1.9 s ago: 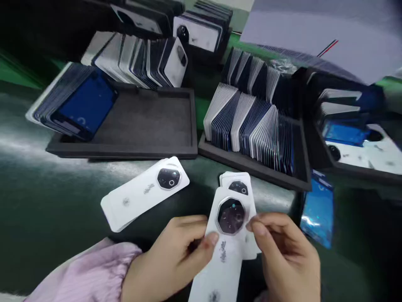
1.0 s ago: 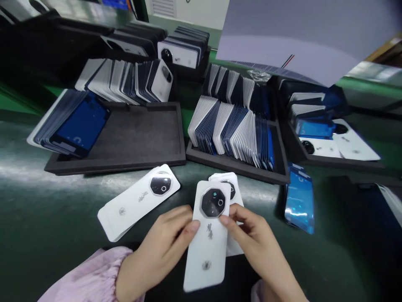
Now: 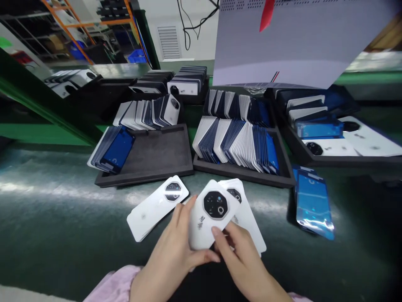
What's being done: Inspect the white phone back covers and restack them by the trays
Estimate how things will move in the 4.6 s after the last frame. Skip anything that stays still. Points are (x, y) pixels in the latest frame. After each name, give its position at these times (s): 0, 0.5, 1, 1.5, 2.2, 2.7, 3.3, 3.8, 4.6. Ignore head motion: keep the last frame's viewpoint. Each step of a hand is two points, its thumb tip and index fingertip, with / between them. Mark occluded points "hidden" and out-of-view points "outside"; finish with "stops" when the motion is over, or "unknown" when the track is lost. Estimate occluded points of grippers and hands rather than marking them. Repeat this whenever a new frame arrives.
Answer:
white phone back cover: (206, 220) (208, 238) (210, 234) (210, 234) (216, 234) (216, 231) (223, 236) stops
clear lens protective film: (215, 205) (217, 208) (216, 209) (203, 220) (181, 240) (185, 235) (189, 236) (184, 230) (188, 248)
left hand: (207, 240)/(191, 197) (212, 217)/(212, 227) (214, 220)/(205, 236) (210, 217)/(206, 233) (212, 225)/(210, 251) (211, 221)/(221, 244) (214, 220)/(203, 255) (214, 218)/(200, 257) (215, 234)/(224, 245)
right hand: (211, 223)/(212, 237) (221, 229)/(218, 245) (228, 221)/(223, 219) unknown

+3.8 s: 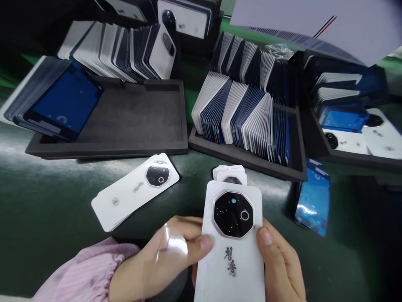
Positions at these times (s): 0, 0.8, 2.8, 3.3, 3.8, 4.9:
white phone back cover: (231, 256) (226, 250) (238, 257) (229, 253) (229, 252) (220, 225)
clear lens protective film: (171, 250) (176, 272) hidden hidden (179, 264) (197, 242)
left hand: (221, 233)/(192, 280) (216, 249)/(228, 264) (218, 252)/(244, 251) (246, 253)/(233, 247) (215, 233)/(216, 271) (208, 222)/(203, 243)
right hand: (257, 221)/(248, 255) (249, 217)/(226, 227) (269, 239)/(233, 242) unknown

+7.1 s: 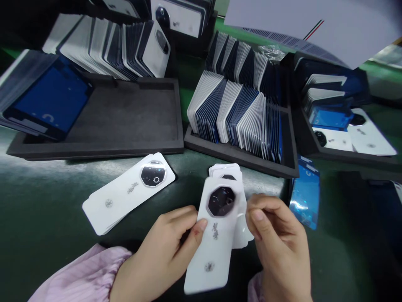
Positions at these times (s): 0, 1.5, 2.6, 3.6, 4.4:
white phone back cover: (212, 235) (228, 212) (238, 206) stops
white phone back cover: (129, 192) (129, 192) (195, 235) (202, 244) (205, 236)
clear lens protective film: (231, 207) (235, 184) (228, 181) stops
clear lens protective film: (153, 174) (153, 174) (212, 196) (206, 206) (186, 243)
left hand: (203, 217)/(192, 244) (174, 200)/(181, 204) (192, 213)/(193, 216) (199, 215)/(183, 242) (202, 215)/(185, 237)
right hand: (250, 206)/(249, 214) (238, 198)/(238, 214) (216, 226)/(204, 245) (212, 228)/(200, 213) (205, 255)/(196, 262)

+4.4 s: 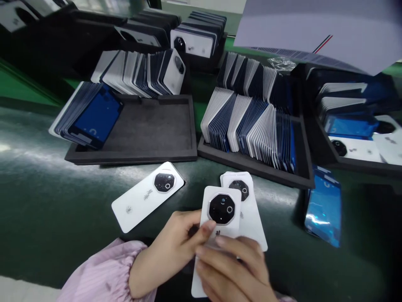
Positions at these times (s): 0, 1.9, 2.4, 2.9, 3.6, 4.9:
clear lens protective film: (200, 243) (174, 241) (174, 243) (176, 238) (176, 247) (178, 242)
left hand: (214, 219)/(198, 239) (208, 224)/(191, 249) (209, 232)/(195, 256) (209, 222)/(186, 245) (211, 216)/(198, 250) (210, 226)/(200, 250)

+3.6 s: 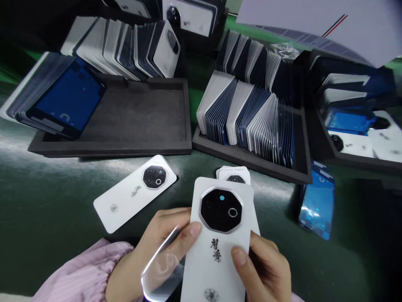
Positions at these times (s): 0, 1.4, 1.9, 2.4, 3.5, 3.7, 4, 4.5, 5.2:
white phone back cover: (217, 250) (217, 245) (216, 245) (216, 244) (217, 244) (221, 242) (212, 234) (221, 227) (224, 233)
clear lens protective film: (163, 264) (169, 256) (172, 260) (171, 266) (170, 262) (176, 253) (198, 246) (241, 224) (231, 205)
left hand: (207, 218)/(192, 255) (206, 231)/(193, 256) (199, 233)/(193, 258) (202, 241)/(203, 257) (210, 230)/(188, 263) (207, 230)/(190, 257) (205, 229)/(195, 248) (214, 225)/(202, 249) (213, 229)/(201, 253)
right hand: (235, 245)/(220, 238) (231, 244)/(215, 237) (228, 242)/(212, 233) (226, 233)/(218, 220) unknown

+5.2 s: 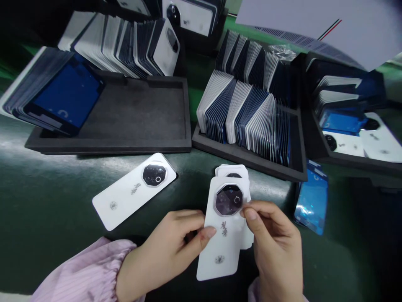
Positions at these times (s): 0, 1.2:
white phone back cover: (223, 229) (227, 211)
stack of white phone back covers: (244, 207) (230, 213)
clear lens protective film: (230, 201) (225, 183)
left hand: (212, 225)/(200, 248) (215, 224)/(212, 192)
right hand: (242, 206)/(242, 209) (231, 197)/(248, 178)

